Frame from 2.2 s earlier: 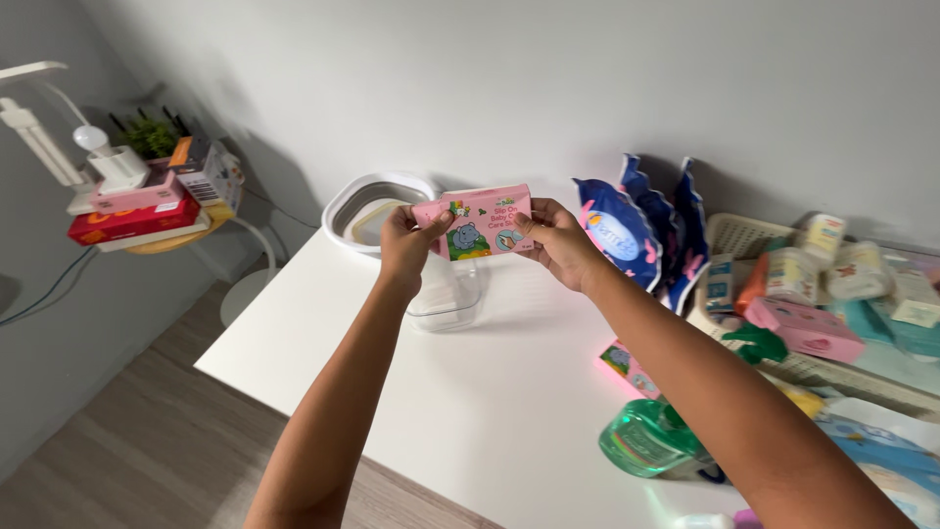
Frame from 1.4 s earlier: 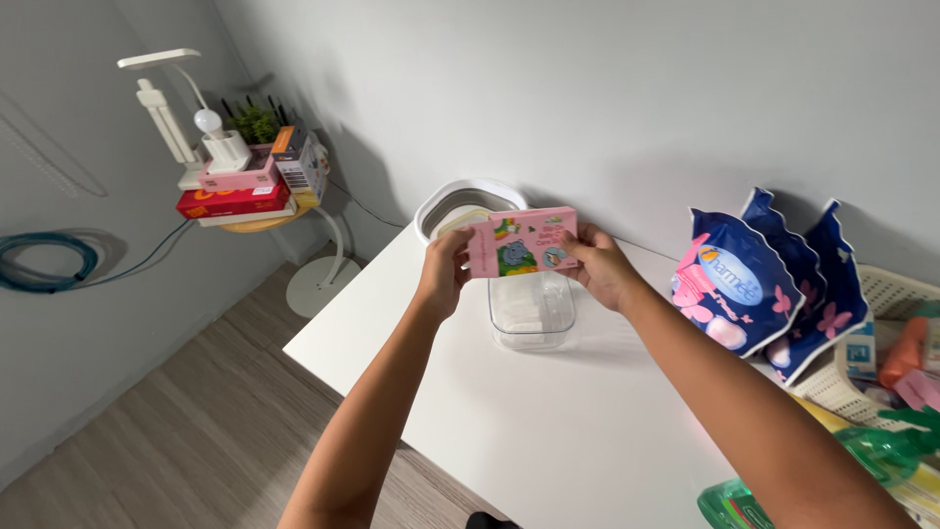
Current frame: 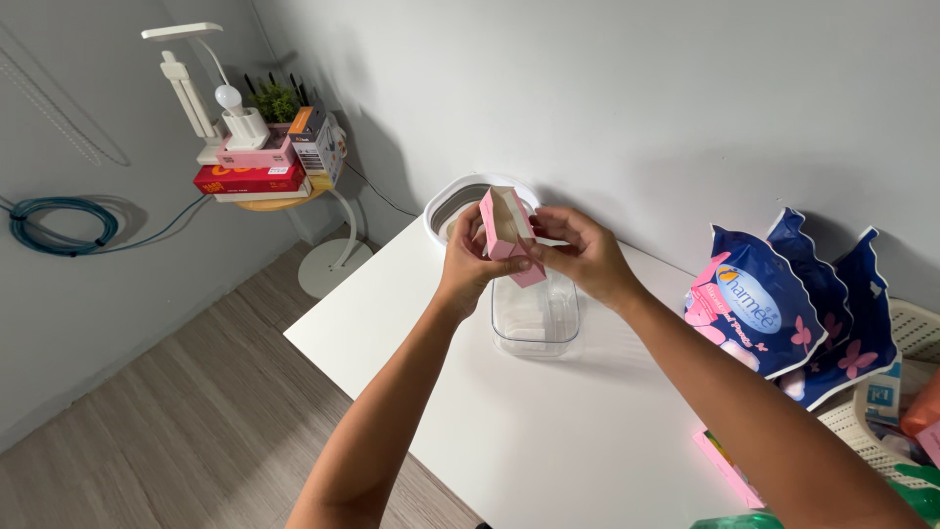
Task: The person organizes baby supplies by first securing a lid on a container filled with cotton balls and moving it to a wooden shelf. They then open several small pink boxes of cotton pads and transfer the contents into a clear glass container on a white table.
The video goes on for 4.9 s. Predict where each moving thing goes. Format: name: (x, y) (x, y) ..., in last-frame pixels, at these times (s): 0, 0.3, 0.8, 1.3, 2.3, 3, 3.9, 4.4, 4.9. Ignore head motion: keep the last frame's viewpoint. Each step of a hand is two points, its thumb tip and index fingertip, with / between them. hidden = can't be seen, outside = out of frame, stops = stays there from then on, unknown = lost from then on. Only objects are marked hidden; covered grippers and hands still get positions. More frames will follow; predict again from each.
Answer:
pink cardboard box with elephant print: (511, 237) (504, 245) (516, 254) (518, 249) (508, 239) (513, 236) (491, 224) (493, 224) (500, 226)
left hand: (526, 267)/(497, 202) (500, 229)/(507, 208) (506, 243)/(528, 232) (495, 221)/(528, 224) (488, 209)/(499, 209) (487, 227)/(491, 194) (483, 224)/(454, 210) (479, 224)/(462, 208) (485, 227)/(469, 205)
right hand: (534, 249)/(535, 210) (517, 256)/(516, 218) (532, 263)/(533, 195) (528, 265)/(528, 219) (539, 230)/(535, 217) (540, 201)/(529, 208) (526, 225)/(529, 210) (531, 221)/(525, 220) (535, 205)/(527, 212)

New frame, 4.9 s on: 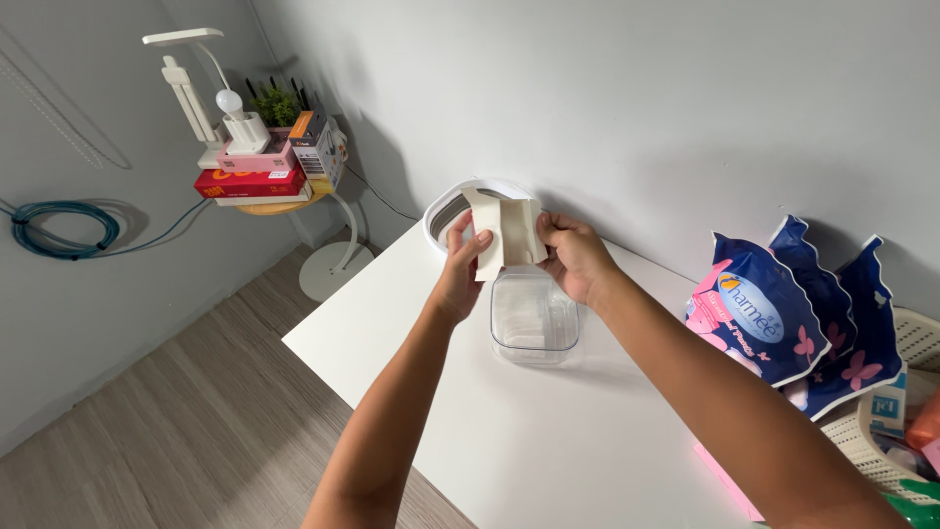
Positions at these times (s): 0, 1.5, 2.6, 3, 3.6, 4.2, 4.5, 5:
pink cardboard box with elephant print: (501, 234) (472, 241) (439, 265) (444, 264) (454, 262) stops
clear-wrapped white cotton pad packet: hidden (518, 220) (520, 323) (518, 324) (521, 319) stops
left hand: (486, 235)/(471, 212) (481, 241)/(436, 237) (433, 264)/(405, 272) (437, 263)/(409, 272) (447, 262)/(417, 271) stops
right hand: (537, 213)/(529, 220) (540, 228)/(541, 225) (530, 306)/(518, 309) (517, 327)/(508, 307) (552, 364)/(534, 315) (542, 332)/(547, 297) (538, 344)/(541, 297) (525, 317)/(519, 280)

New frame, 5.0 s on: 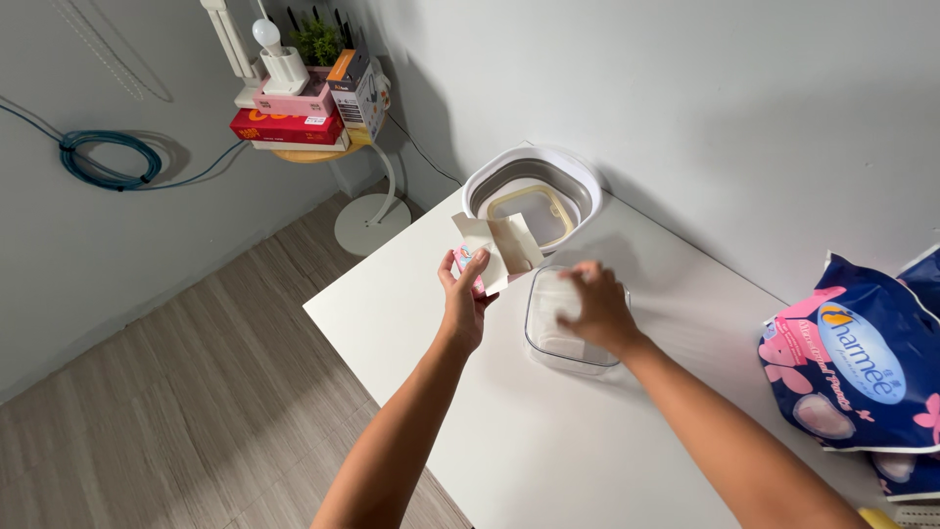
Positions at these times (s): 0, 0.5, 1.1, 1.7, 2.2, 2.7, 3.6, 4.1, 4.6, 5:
pink cardboard box with elephant print: (489, 253) (494, 250) (491, 251) (479, 253) (485, 252) (493, 255) (521, 276) (500, 274) (483, 268) (485, 269)
clear-wrapped white cotton pad packet: hidden hidden (529, 240) (573, 296) (552, 322) (563, 316) hidden hidden hidden hidden
clear-wrapped white cotton pad packet: hidden hidden hidden hidden hidden hidden hidden (583, 257) (556, 303) (548, 328)
left hand: (480, 257)/(451, 253) (496, 257)/(452, 245) (493, 260)/(449, 249) (473, 256)/(439, 256) (476, 256)/(444, 256) (487, 259)/(453, 257) (521, 286)/(484, 253) (488, 281)/(452, 264) (467, 273)/(437, 264) (468, 274)/(438, 266)
right hand: (561, 315)/(560, 274) (524, 260)/(530, 251) (542, 247)/(550, 242) (614, 294)/(613, 285) (551, 324)/(540, 327) (568, 266)/(568, 258) (547, 285)/(555, 272) (600, 260)/(603, 249) (594, 310)/(568, 295) (563, 337)/(535, 320)

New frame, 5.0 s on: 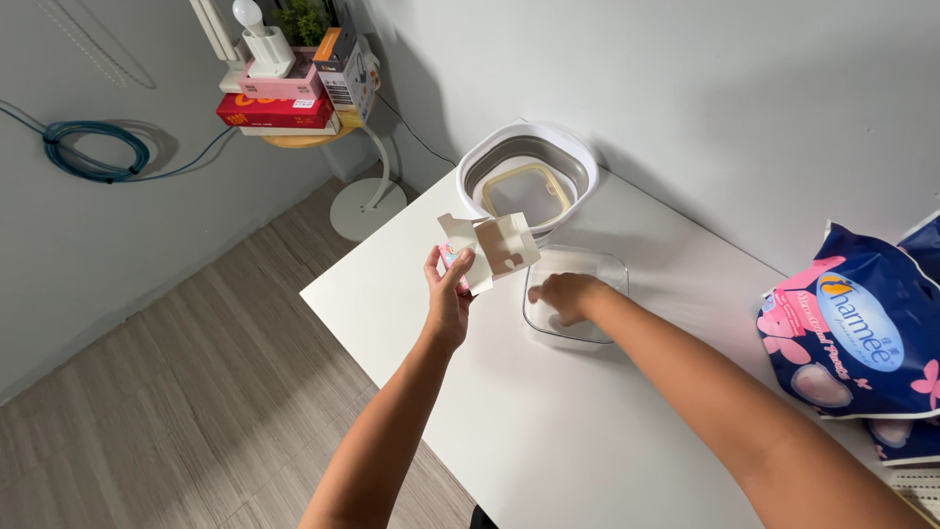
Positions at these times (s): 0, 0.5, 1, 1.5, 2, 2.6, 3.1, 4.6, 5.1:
pink cardboard box with elephant print: (483, 251) (492, 249) (532, 234) (591, 259) (673, 297) (857, 389) outside outside outside
left hand: (466, 257)/(436, 251) (474, 255)/(445, 250) (499, 234)/(485, 217) (561, 241)/(563, 224) (653, 268)/(637, 226) (821, 306)/(865, 310) outside outside outside
right hand: (564, 317)/(536, 301) (576, 308)/(558, 301) (531, 289)/(572, 196) (613, 269)/(618, 219) (698, 279)/(723, 229) (906, 375)/outside outside outside outside

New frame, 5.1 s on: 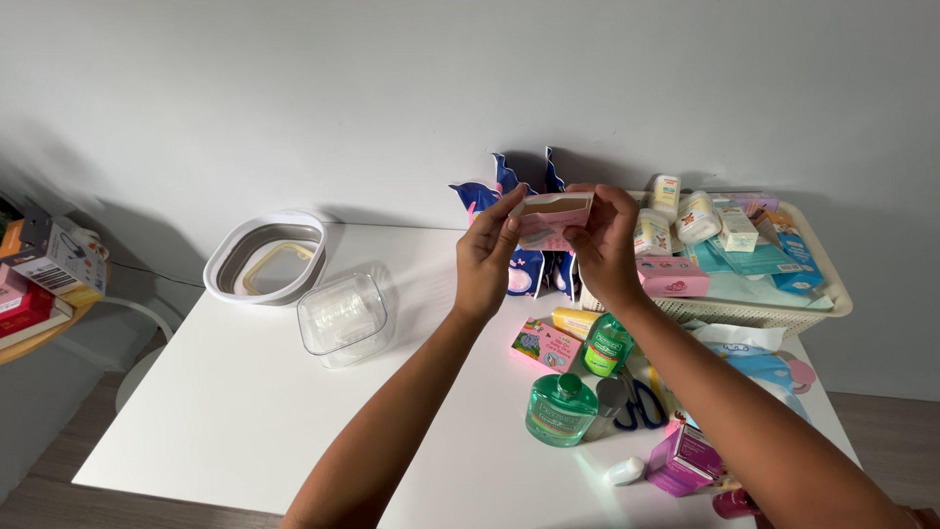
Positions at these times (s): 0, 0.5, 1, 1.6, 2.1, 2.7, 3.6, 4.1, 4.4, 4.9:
pink cardboard box with elephant print: (552, 217) (552, 234) (564, 272) (550, 277) (541, 329) (544, 333) stops
pink cardboard box with elephant print: (670, 276) (670, 276) (670, 276) (670, 276) (670, 276) (670, 276) (660, 274) (663, 227) (613, 188) (423, 199)
left hand: (515, 220)/(521, 192) (518, 203)/(521, 197) (530, 218)/(539, 222) (513, 243)/(505, 248) (521, 303)/(509, 313) (523, 304)/(511, 311) (636, 300)/(626, 261) (638, 223)/(628, 200) (590, 172)/(578, 149) (387, 207)/(382, 197)
right hand: (564, 228)/(596, 188) (562, 237)/(575, 195) (569, 244)/(577, 224) (567, 294)/(573, 264) (562, 340)/(560, 316) (555, 357)/(563, 332) (689, 301)/(702, 273) (687, 247)/(702, 217) (642, 196)/(653, 168) (460, 191)/(458, 172)

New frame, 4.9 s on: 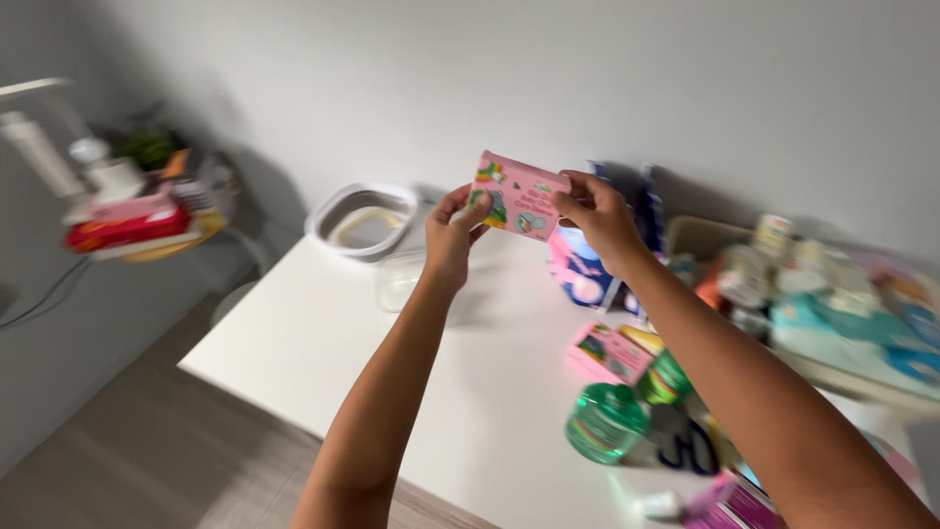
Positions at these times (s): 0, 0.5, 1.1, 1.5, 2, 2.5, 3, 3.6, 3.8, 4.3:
pink cardboard box with elephant print: (519, 197) (413, 209) (372, 230) (347, 248) (337, 255) (327, 262) (316, 250) (323, 248) (331, 246) (342, 231)
left hand: (484, 198)/(480, 189) (391, 237)/(363, 220) (341, 258)/(327, 237) (325, 280)/(306, 250) (313, 273)/(308, 253) (316, 255)/(322, 244) (297, 247)/(304, 238) (298, 249)/(296, 229) (309, 248)/(304, 222) (326, 235)/(297, 229)
right hand: (556, 197)/(557, 179) (444, 204)/(437, 182) (400, 238)/(399, 199) (364, 261)/(356, 232) (354, 263)/(341, 235) (338, 268)/(330, 241) (332, 248)/(326, 229) (335, 230)/(352, 214) (333, 215)/(342, 211) (364, 192)/(374, 212)

